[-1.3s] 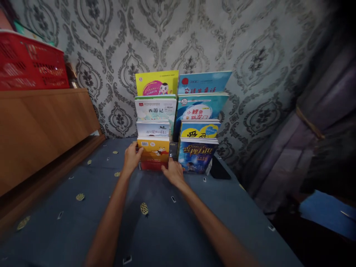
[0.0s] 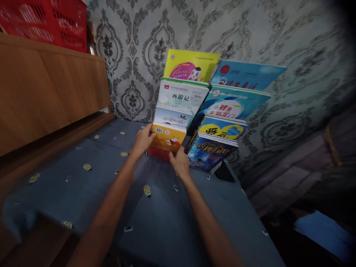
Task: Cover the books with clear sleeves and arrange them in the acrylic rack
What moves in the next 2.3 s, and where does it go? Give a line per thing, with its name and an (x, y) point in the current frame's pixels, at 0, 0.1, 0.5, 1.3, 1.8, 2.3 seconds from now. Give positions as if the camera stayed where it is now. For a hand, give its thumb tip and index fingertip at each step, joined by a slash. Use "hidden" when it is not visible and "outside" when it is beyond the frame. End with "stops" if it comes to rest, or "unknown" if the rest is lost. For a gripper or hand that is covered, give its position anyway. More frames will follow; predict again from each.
right hand: (172, 152)/(177, 148) (171, 152)/(175, 149) (171, 152)/(175, 148) (178, 138)/(183, 126) (178, 137)/(183, 128) (177, 134)/(182, 125)

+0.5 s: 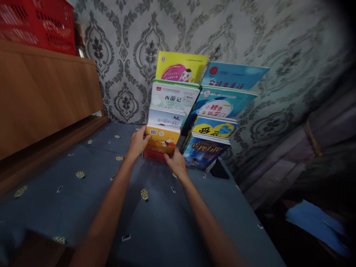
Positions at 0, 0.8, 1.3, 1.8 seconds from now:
right hand: (167, 154)/(171, 149) (174, 139)/(178, 127) (174, 138)/(178, 129) (172, 135)/(177, 126)

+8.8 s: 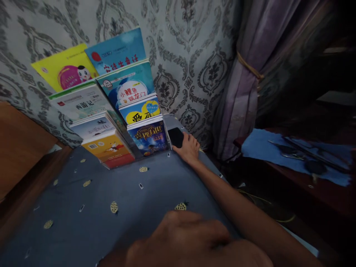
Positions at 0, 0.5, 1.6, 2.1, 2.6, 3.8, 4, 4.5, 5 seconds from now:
black smartphone: (177, 137) (177, 137) (187, 158) (172, 174) (144, 177) (142, 173) (141, 175) (142, 174) (143, 177)
right hand: (173, 146)/(184, 133) (176, 144)/(183, 131) (190, 161)/(200, 146) (176, 180)/(179, 162) (153, 181)/(153, 168) (147, 165)/(135, 172) (146, 166)/(135, 174) (146, 165)/(135, 173) (146, 168)/(135, 177)

